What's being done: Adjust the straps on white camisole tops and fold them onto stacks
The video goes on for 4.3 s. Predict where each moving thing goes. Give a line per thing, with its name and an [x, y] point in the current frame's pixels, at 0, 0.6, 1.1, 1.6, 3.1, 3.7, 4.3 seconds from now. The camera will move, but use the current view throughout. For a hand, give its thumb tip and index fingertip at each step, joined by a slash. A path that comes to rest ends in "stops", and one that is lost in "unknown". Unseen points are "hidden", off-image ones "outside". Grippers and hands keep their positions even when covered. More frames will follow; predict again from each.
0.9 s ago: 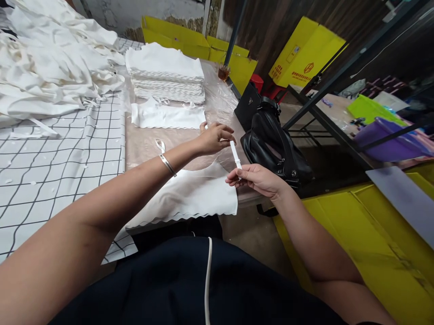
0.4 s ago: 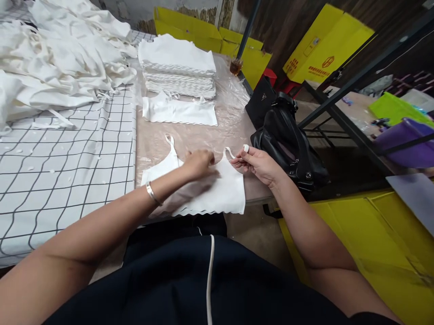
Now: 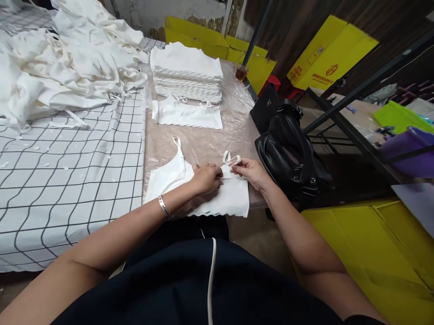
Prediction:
white camisole top: [198, 193] [198, 193] [197, 192] [197, 189] [190, 92] [188, 111] [189, 113]
left hand: [221, 181]/[220, 179] [223, 181]/[219, 182] [222, 187]/[224, 176] [229, 227]/[235, 202] [158, 92]/[155, 88] [175, 125]/[175, 114] [28, 80]/[35, 87]
right hand: [229, 167]/[229, 165] [227, 176]/[229, 178] [223, 171]/[226, 170] [222, 138]/[225, 141] [218, 102]/[229, 100] [207, 124]/[208, 116] [206, 154]/[205, 134]

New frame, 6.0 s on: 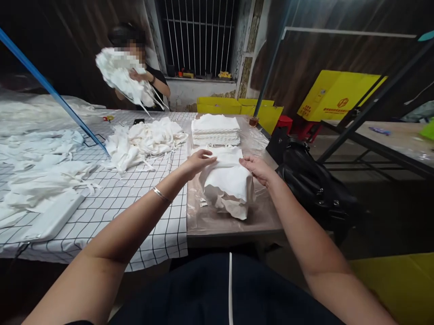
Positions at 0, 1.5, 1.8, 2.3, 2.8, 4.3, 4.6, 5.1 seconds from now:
white camisole top: [227, 185] [238, 166] [226, 185] [239, 171] [254, 169] [235, 183] [230, 191] [228, 188]
left hand: [216, 160]/[213, 158] [210, 149]/[207, 154] [216, 162]/[214, 165] [233, 178]/[229, 173] [238, 172]/[238, 175] [201, 176]/[196, 167] [203, 201]/[197, 191] [201, 188]/[204, 190]
right hand: [237, 161]/[242, 164] [274, 139]/[282, 141] [225, 184]/[231, 173] [240, 146]/[244, 145] [267, 122]/[264, 132] [257, 167]/[264, 166] [260, 194]/[263, 187] [244, 183]/[245, 172]

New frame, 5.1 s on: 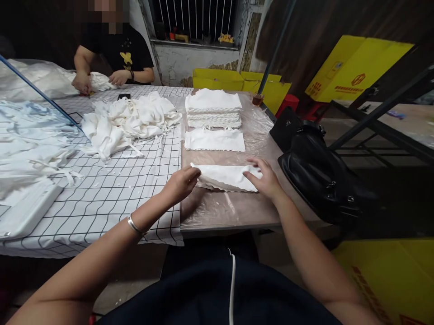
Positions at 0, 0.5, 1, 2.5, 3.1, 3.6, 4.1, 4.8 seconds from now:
white camisole top: [226, 178] [210, 144] [239, 128] [231, 183] [230, 119] [232, 159] [232, 176] [230, 176]
left hand: [196, 179]/[200, 180] [184, 120]/[184, 111] [235, 170]/[224, 158] [209, 178]/[200, 170] [176, 76]/[172, 70] [251, 156]/[260, 151] [217, 206]/[215, 205] [202, 195]/[205, 195]
right hand: [244, 172]/[246, 161] [205, 122]/[209, 119] [231, 63]/[236, 54] [264, 172]/[271, 166] [273, 109]/[287, 102] [204, 175]/[206, 175] [262, 198]/[263, 197] [254, 175]/[256, 174]

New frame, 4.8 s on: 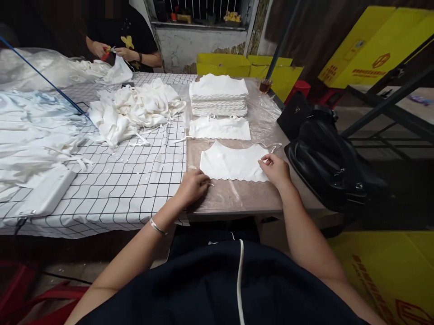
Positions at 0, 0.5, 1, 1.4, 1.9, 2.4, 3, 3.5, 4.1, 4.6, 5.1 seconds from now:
white camisole top: [235, 163] [238, 163] [239, 165] [239, 163] [239, 165] [226, 186] [237, 188] [235, 184] [230, 188] [230, 188] [225, 186]
left hand: [207, 182]/[209, 182] [206, 184]/[205, 186] [215, 189]/[218, 190] [194, 163]/[191, 166] [207, 167]/[204, 171] [208, 156]/[200, 169] [201, 122]/[205, 124] [217, 100]/[218, 104] [226, 160]/[234, 152] [222, 142]/[220, 148] [223, 140]/[222, 149]
right hand: [259, 162]/[261, 162] [263, 157]/[260, 154] [261, 162]/[264, 158] [265, 150]/[268, 150] [272, 174]/[278, 179] [236, 168]/[236, 170] [204, 204]/[203, 182] [211, 186]/[207, 176] [227, 155]/[224, 161] [226, 177]/[229, 182] [209, 163]/[214, 163]

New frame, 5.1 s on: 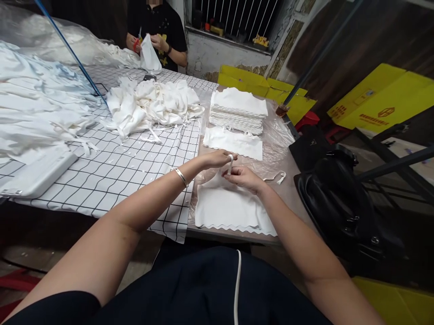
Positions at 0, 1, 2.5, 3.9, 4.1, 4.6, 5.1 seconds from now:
left hand: [240, 158]/[235, 165] [222, 192]/[218, 193] [221, 191]/[216, 195] [189, 203]/[187, 200] [186, 200]/[183, 204] [274, 228]/[278, 224] [279, 194]/[287, 204]
right hand: [222, 179]/[225, 178] [219, 184]/[223, 184] [218, 188]/[221, 189] [247, 177]/[251, 177] [261, 213]/[264, 212] [275, 180]/[268, 177] [284, 225]/[280, 211]

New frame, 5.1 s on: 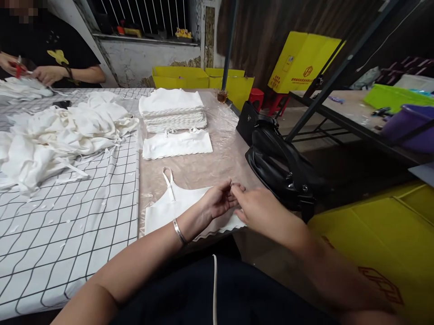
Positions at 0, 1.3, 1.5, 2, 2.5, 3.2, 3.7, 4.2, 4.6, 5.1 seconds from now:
left hand: [230, 179]/[237, 186] [216, 175]/[222, 175] [218, 174]/[224, 175] [217, 170]/[223, 178] [210, 199]/[207, 197] [210, 202]/[205, 199] [208, 205]/[208, 203] [213, 200]/[212, 202] [212, 200]/[212, 202] [231, 246]/[232, 217]
right hand: [238, 209]/[232, 197] [251, 234]/[255, 236] [249, 231]/[253, 227] [251, 198]/[251, 205] [220, 157]/[224, 155] [218, 186]/[224, 181] [221, 187]/[227, 184] [208, 196]/[216, 189] [209, 197]/[216, 192] [218, 167]/[218, 166]

